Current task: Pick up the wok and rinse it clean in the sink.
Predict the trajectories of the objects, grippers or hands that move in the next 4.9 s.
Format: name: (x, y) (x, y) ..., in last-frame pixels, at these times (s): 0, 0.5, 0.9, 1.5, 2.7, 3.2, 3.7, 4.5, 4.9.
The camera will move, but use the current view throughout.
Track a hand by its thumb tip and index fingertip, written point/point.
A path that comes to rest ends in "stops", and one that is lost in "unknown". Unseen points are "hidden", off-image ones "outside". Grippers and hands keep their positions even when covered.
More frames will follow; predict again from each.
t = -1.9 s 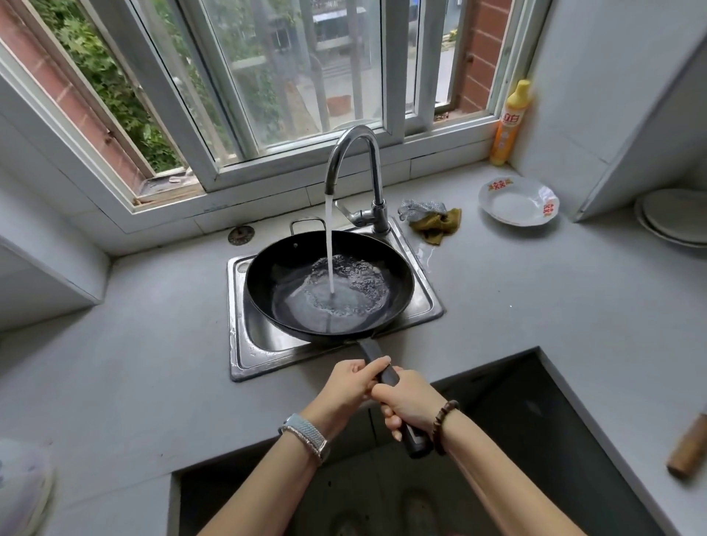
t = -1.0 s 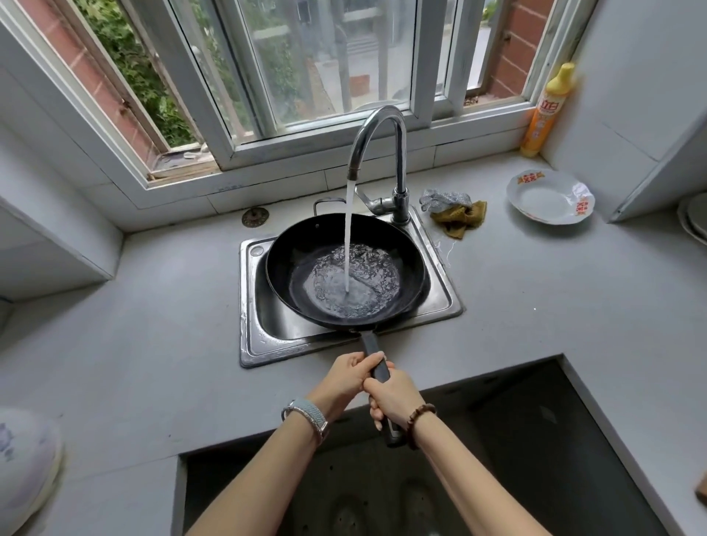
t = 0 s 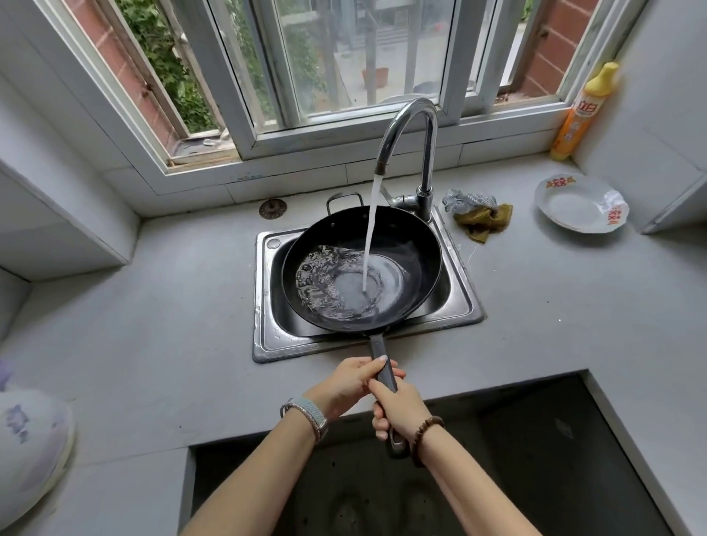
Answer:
black wok with long handle: (361, 270) (362, 268) (358, 268) (356, 270) (354, 271) (353, 273) (347, 267) (290, 258) (295, 257)
left hand: (384, 360)/(395, 369) (389, 356)/(395, 368) (374, 359)/(389, 367) (374, 357)/(384, 369) (366, 357)/(381, 369) (373, 361)/(379, 371) (372, 359)/(371, 373) (324, 361)/(307, 384) (322, 361)/(312, 381)
right hand: (368, 380)/(367, 392) (368, 378)/(371, 390) (357, 386)/(357, 393) (351, 382)/(352, 391) (347, 387)/(349, 392) (348, 391)/(350, 391) (345, 382)/(354, 395) unknown

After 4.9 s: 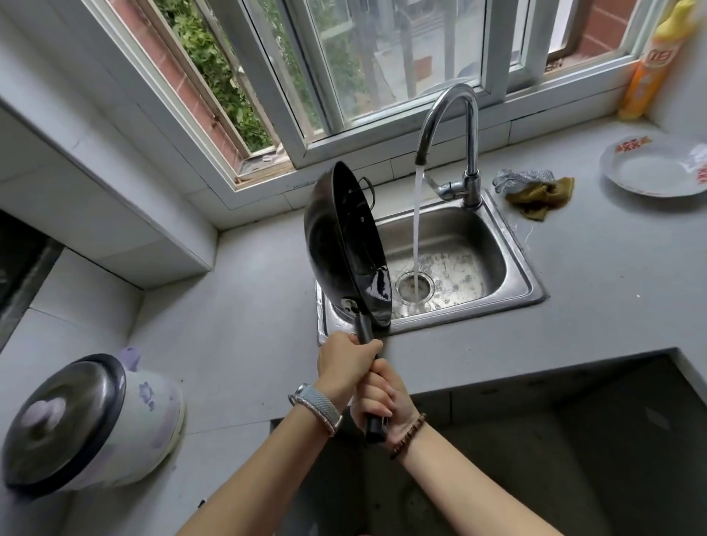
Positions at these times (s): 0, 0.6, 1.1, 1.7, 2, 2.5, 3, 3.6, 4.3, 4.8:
black wok with long handle: (347, 248) (347, 241) (334, 246) (313, 244) (300, 216) (287, 195) (286, 187) (303, 230) (338, 270) (387, 276)
left hand: (378, 340)/(371, 359) (391, 327)/(384, 338) (385, 323)/(379, 330) (378, 314)/(374, 328) (366, 300)/(362, 316) (349, 295)/(344, 311) (349, 296)/(344, 314) (340, 315)/(341, 332) (354, 341)/(338, 357) (400, 342)/(382, 352)

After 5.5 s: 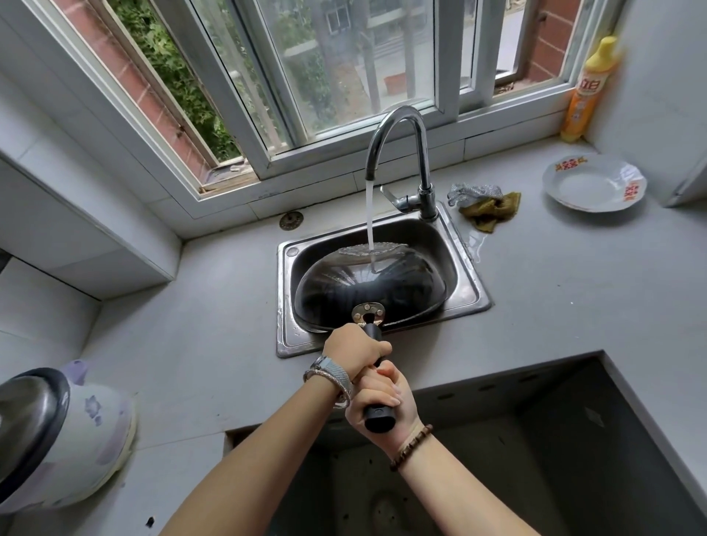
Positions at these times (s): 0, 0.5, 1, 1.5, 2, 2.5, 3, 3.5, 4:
black wok with long handle: (369, 285) (370, 287) (376, 295) (375, 306) (364, 306) (360, 295) (362, 269) (374, 244) (380, 230)
left hand: (386, 345)/(368, 352) (385, 352)/(369, 360) (406, 355)/(383, 368) (413, 374)/(400, 398) (401, 387)/(402, 400) (405, 368)/(385, 385) (417, 327)/(398, 350) (433, 291)/(412, 318) (440, 276)/(427, 300)

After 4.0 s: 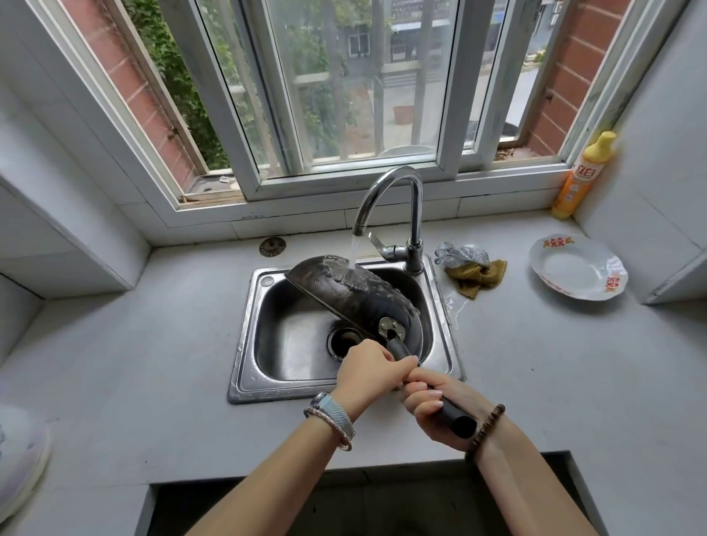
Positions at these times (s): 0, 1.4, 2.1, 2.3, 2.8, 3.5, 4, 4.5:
black wok with long handle: (357, 296) (362, 288) (346, 303) (338, 313) (323, 327) (305, 332) (304, 314) (320, 288)
left hand: (413, 356)/(395, 381) (424, 342)/(408, 364) (407, 360)/(388, 387) (401, 366)/(384, 395) (384, 377)/(372, 404) (351, 377)/(336, 404) (335, 334)/(315, 362) (328, 305)/(324, 316)
right hand: (401, 371)/(401, 377) (422, 353)/(419, 360) (388, 381)/(386, 392) (380, 394)/(377, 400) (360, 410)/(355, 418) (333, 400)/(332, 405) (302, 351)/(302, 363) (307, 309)/(298, 330)

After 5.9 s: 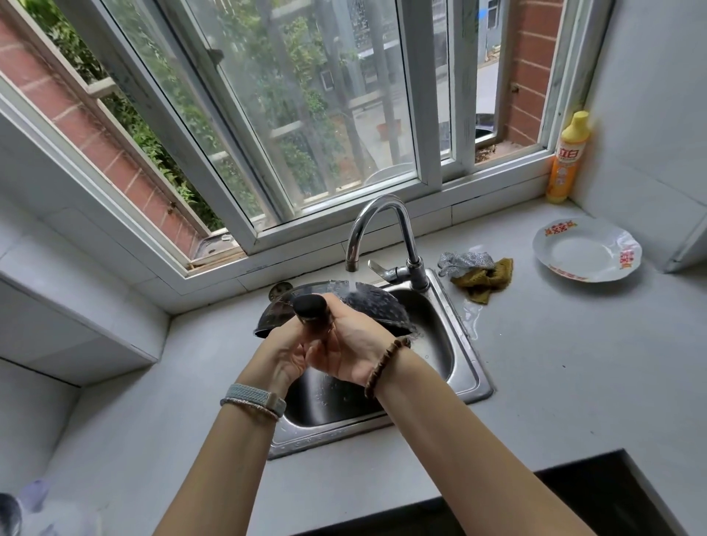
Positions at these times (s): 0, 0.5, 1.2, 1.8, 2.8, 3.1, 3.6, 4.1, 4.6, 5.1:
black wok with long handle: (335, 304) (334, 317) (337, 379) (343, 406) (350, 413) (350, 413) (351, 379) (360, 361) (379, 344) (351, 378)
left hand: (310, 319)/(315, 323) (323, 332)/(323, 346) (364, 411)/(361, 421) (405, 471)/(408, 485) (416, 511)/(401, 531) (424, 516)/outside (431, 482)/(403, 509) (443, 464)/(415, 489) (455, 446)/(429, 461) (435, 465)/(407, 495)
right hand: (301, 301)/(300, 318) (305, 327)/(304, 343) (343, 450)/(341, 466) (384, 513)/outside outside outside (404, 520)/outside (414, 497)/(429, 524) (432, 472)/(450, 504) (412, 508)/(423, 525)

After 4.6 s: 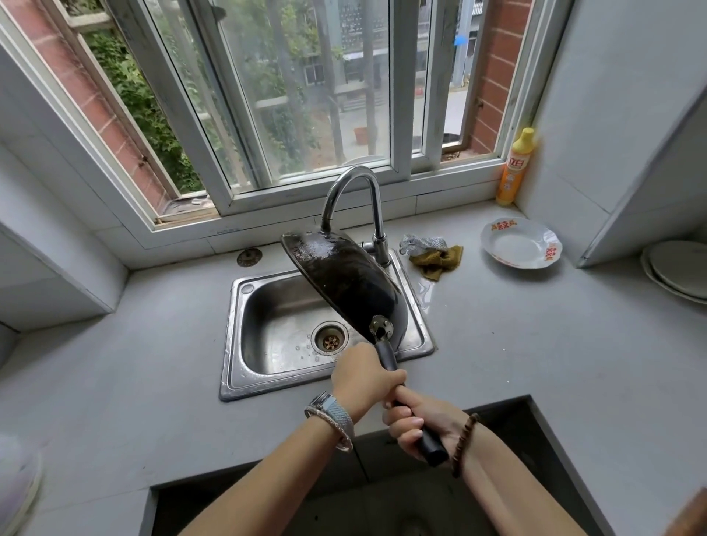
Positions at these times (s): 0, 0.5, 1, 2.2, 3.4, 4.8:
black wok with long handle: (346, 281) (318, 311) (309, 345) (282, 319) (322, 340) (323, 342)
left hand: (400, 369)/(378, 376) (382, 386)/(356, 404) (369, 415)/(340, 435) (338, 367)/(337, 383) (374, 405)/(350, 422) (371, 447)/(372, 467)
right hand: (379, 384)/(391, 404) (360, 415)/(368, 424) (353, 453)/(352, 454) (335, 396)/(339, 399) (360, 434)/(364, 445) (354, 475)/(363, 483)

